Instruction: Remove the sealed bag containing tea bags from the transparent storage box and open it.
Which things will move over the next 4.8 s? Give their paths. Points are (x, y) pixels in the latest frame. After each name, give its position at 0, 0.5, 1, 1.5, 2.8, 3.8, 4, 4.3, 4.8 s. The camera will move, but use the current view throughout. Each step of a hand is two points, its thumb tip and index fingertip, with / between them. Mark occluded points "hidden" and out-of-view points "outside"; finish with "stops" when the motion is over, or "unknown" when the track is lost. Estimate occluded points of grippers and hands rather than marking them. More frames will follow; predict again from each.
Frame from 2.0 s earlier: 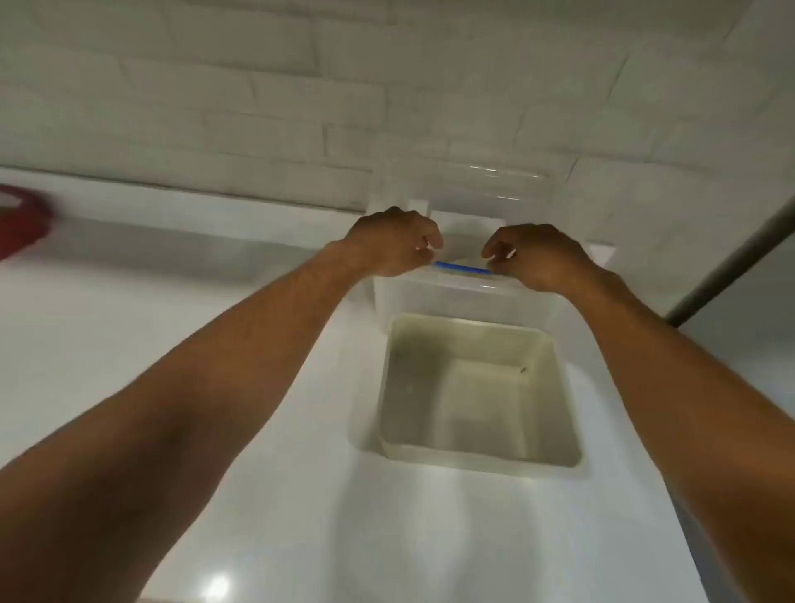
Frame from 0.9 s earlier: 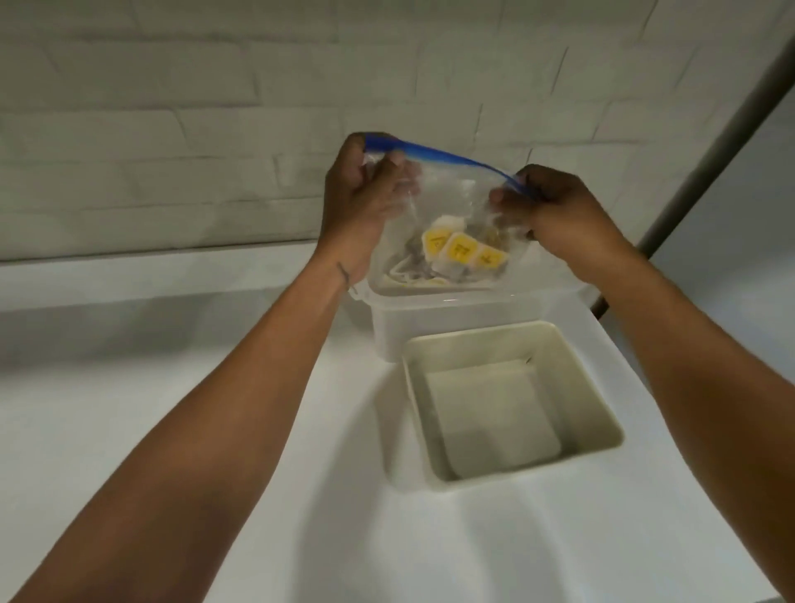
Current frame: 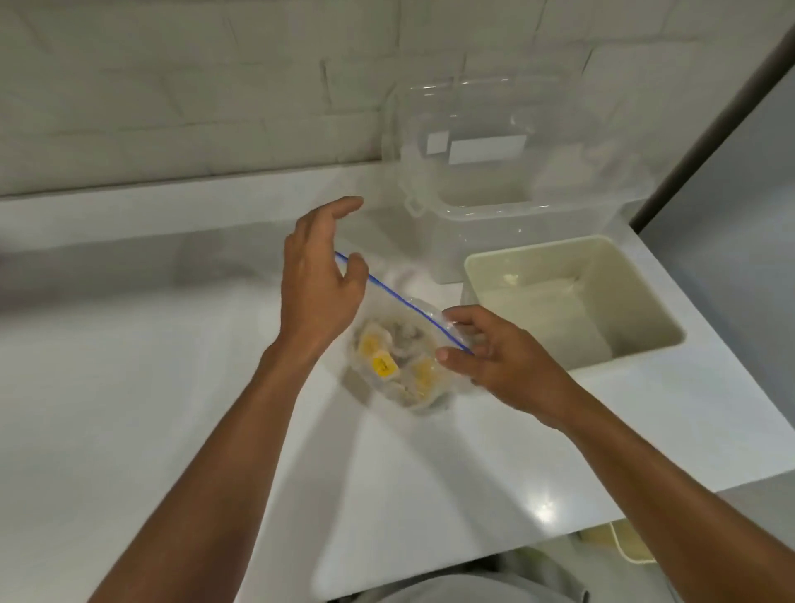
clear zip bag with blue seal: (400, 346) (417, 365) (446, 355) (452, 367) (446, 354) (442, 350) (435, 343) stops
left hand: (354, 261)/(364, 208) (427, 316)/(429, 316) (476, 329)/(476, 304) (469, 335)/(475, 328) (454, 308)/(467, 303) (433, 276)/(444, 273) (418, 258)/(430, 251) (433, 246)/(441, 246) (411, 287)/(414, 289)
right hand: (434, 352)/(437, 321) (446, 334)/(453, 322) (467, 348)/(491, 342) (482, 346)/(484, 351) (454, 330)/(468, 347) (466, 356)/(479, 361) (468, 372)/(479, 365) (442, 314)/(459, 322) (456, 280)/(445, 277)

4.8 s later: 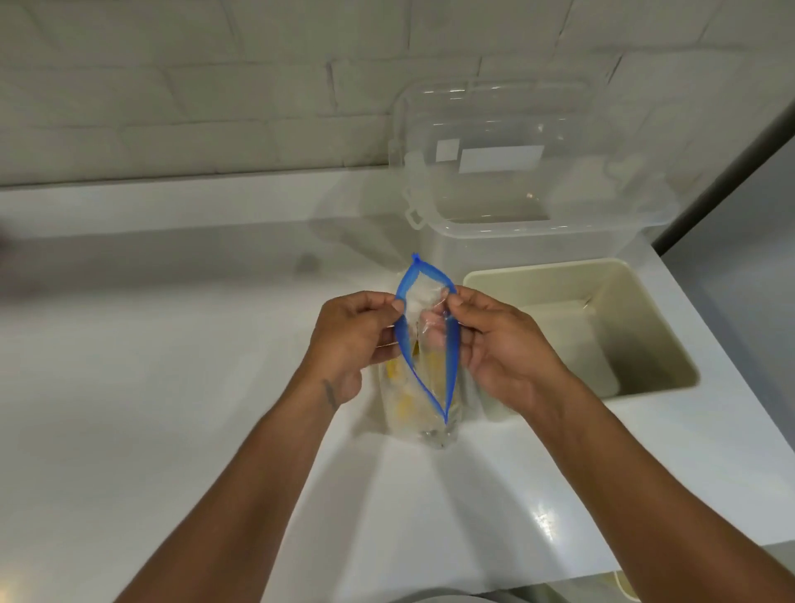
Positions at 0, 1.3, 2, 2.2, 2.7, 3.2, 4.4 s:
clear zip bag with blue seal: (422, 367) (430, 359) (419, 343) (443, 344) (419, 362) (413, 370) (418, 376)
off-white plastic tray: (579, 333) (579, 333) (579, 333) (611, 331) stops
left hand: (400, 305)/(404, 307) (406, 311)/(402, 310) (382, 317)/(393, 318) (408, 312)/(418, 316) (387, 292)/(392, 328) (400, 323)/(388, 320) (406, 361)/(402, 372)
right hand: (447, 301)/(436, 297) (467, 302)/(459, 314) (438, 319)/(429, 346) (467, 302)/(460, 334) (469, 309)/(441, 320) (450, 305)/(438, 333) (446, 329)/(420, 297)

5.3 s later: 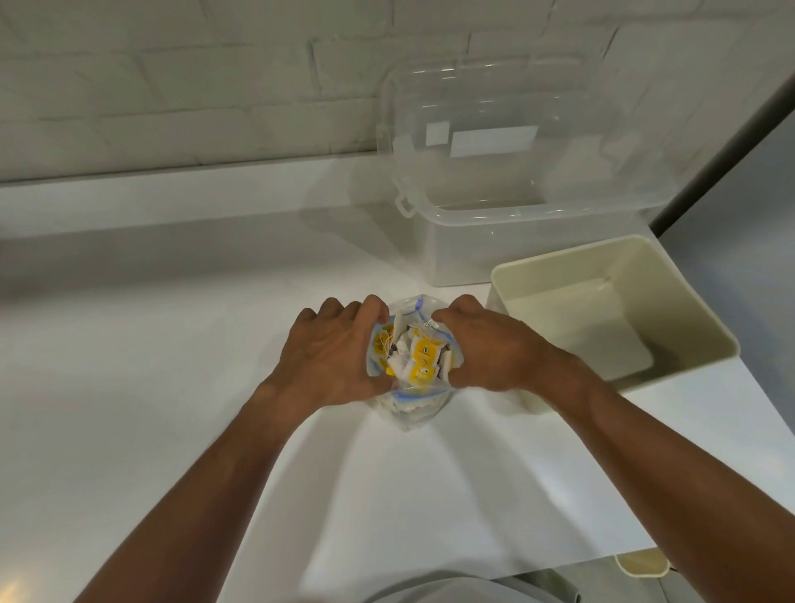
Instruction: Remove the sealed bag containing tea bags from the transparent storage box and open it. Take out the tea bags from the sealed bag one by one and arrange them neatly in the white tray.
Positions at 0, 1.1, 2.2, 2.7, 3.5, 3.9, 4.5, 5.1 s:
off-white plastic tray: (612, 318) (595, 324) (557, 325) stops
tea bag with yellow tag: hidden hidden hidden hidden (379, 336) (387, 334) (389, 312) (491, 274)
tea bag with green tag: hidden hidden hidden hidden (404, 320) (421, 316) (438, 315) (537, 259)
left hand: (401, 382)/(379, 321) (512, 276)/(478, 273) (460, 277)/(450, 267) (404, 293)/(404, 290) (372, 328)/(387, 319) (379, 328)/(377, 327) (390, 298)/(395, 293) (485, 261)/(491, 257)
right hand: (445, 376)/(436, 320) (636, 285)/(661, 252) (574, 309)/(602, 265) (478, 304)/(470, 298) (411, 305)/(411, 310) (431, 305)/(433, 310) (451, 307)/(448, 308) (550, 254)/(548, 250)

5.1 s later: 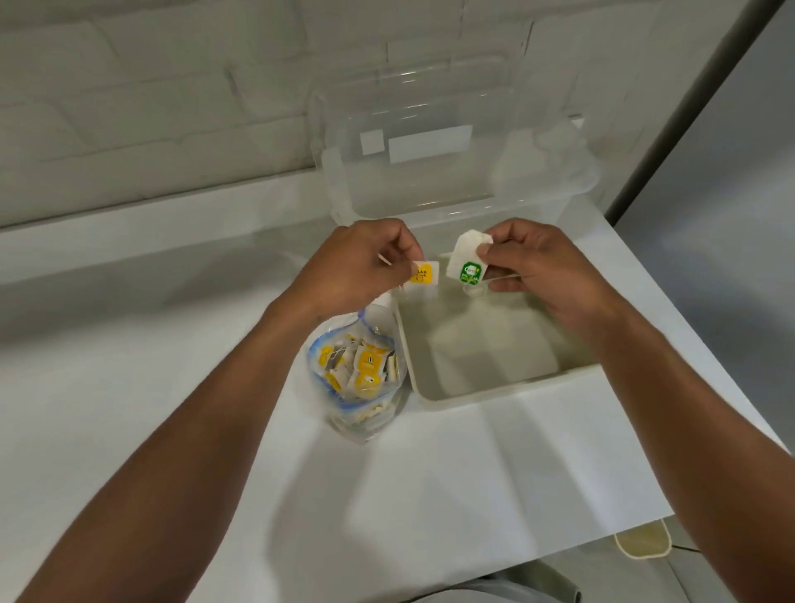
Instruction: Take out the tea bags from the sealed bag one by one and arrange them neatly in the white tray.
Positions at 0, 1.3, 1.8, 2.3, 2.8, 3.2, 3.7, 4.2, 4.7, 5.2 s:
tea bag with yellow tag: (422, 279) hidden hidden (422, 295) (419, 298) (412, 300) (412, 300) hidden hidden hidden
tea bag with green tag: (468, 259) (458, 298) (453, 294) (448, 295) (444, 292) (436, 287) stops
tea bag with yellow tag: hidden hidden hidden hidden hidden hidden (376, 357) (376, 357) (369, 357) (359, 352)
left hand: (414, 267)/(418, 262) (428, 289)/(434, 289) (424, 300)/(419, 301) (408, 270)/(424, 267) (404, 278)/(422, 278) (379, 276)/(400, 277) (356, 310)/(359, 311) (370, 355)/(349, 362) (351, 349)/(349, 352) (347, 340)/(339, 331)
right hand: (480, 252)/(478, 249) (468, 308)/(461, 304) (462, 303)/(458, 303) (445, 307)/(471, 314) (441, 307)/(457, 308) (450, 304)/(465, 302) (414, 298)/(416, 295) (377, 348)/(369, 336) (366, 357)/(352, 329) (353, 360)/(345, 341)

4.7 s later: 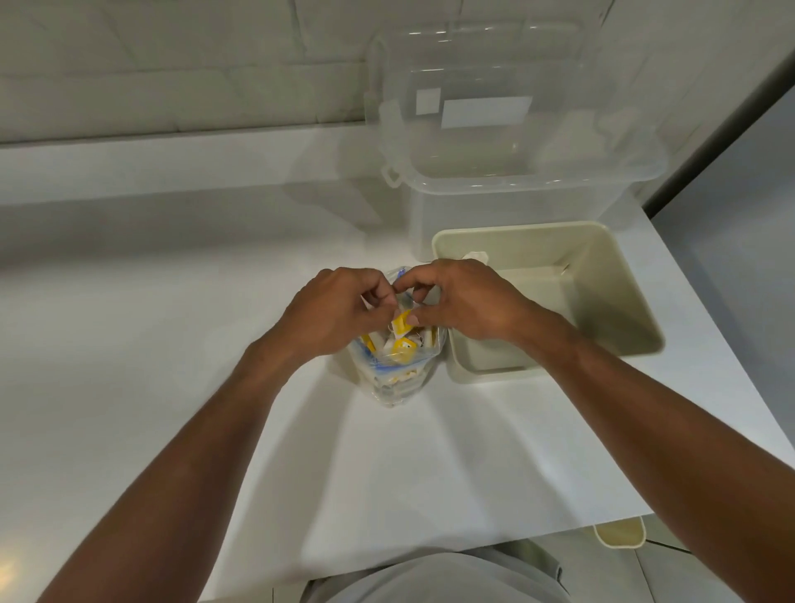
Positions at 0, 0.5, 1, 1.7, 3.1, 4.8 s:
tea bag with yellow tag: (402, 322) (395, 316) (422, 283) (430, 284) (471, 265) (531, 272)
tea bag with yellow tag: (402, 347) (402, 347) (400, 347) (401, 319) (438, 263) (509, 277)
left hand: (392, 311)/(390, 314) (390, 301)/(385, 290) (391, 326)/(390, 318) (395, 304)/(399, 300) (435, 255)/(446, 244) (509, 252)/(512, 252)
right hand: (406, 320)/(392, 291) (395, 321)/(387, 302) (416, 291)/(434, 283) (425, 287)/(430, 284) (480, 263)/(471, 256) (540, 272)/(543, 263)

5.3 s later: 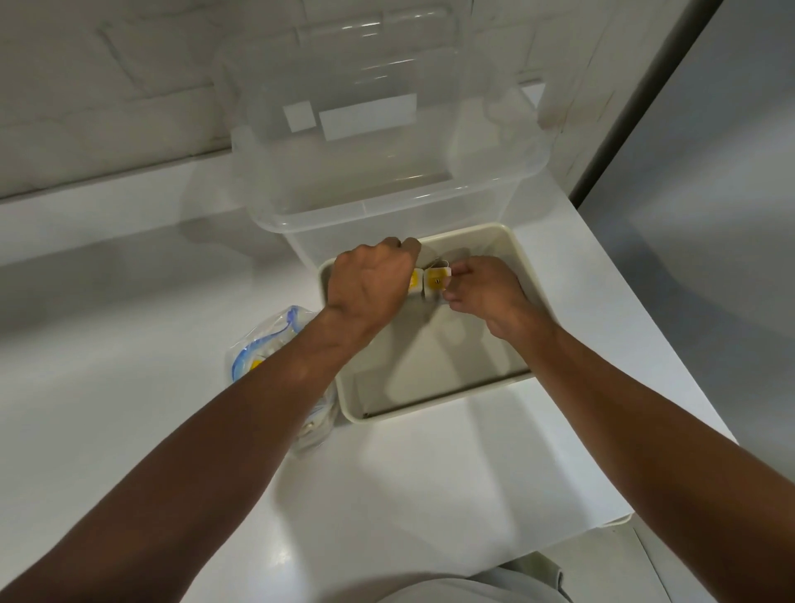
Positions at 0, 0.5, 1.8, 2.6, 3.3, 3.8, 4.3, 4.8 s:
tea bag with yellow tag: (436, 282) (435, 284) (431, 274) (415, 283) (395, 294) stops
tea bag with yellow tag: (415, 282) (407, 278) (406, 276) (392, 284) (376, 293) (376, 293) hidden hidden
tea bag with yellow tag: hidden hidden hidden hidden (294, 361) (295, 355) (273, 345) (297, 356)
left hand: (386, 277)/(389, 265) (400, 304)/(402, 294) (403, 295)/(401, 280) (361, 316)/(363, 286) (269, 371)/(279, 347) (289, 344)/(295, 341) (261, 336)/(265, 330) (303, 372)/(284, 354)
right hand: (447, 292)/(440, 289) (446, 302)/(444, 303) (422, 279)/(441, 293) (396, 298)/(392, 294) (303, 356)/(294, 342) (312, 350)/(300, 341) (282, 335)/(283, 317) (289, 341)/(304, 333)

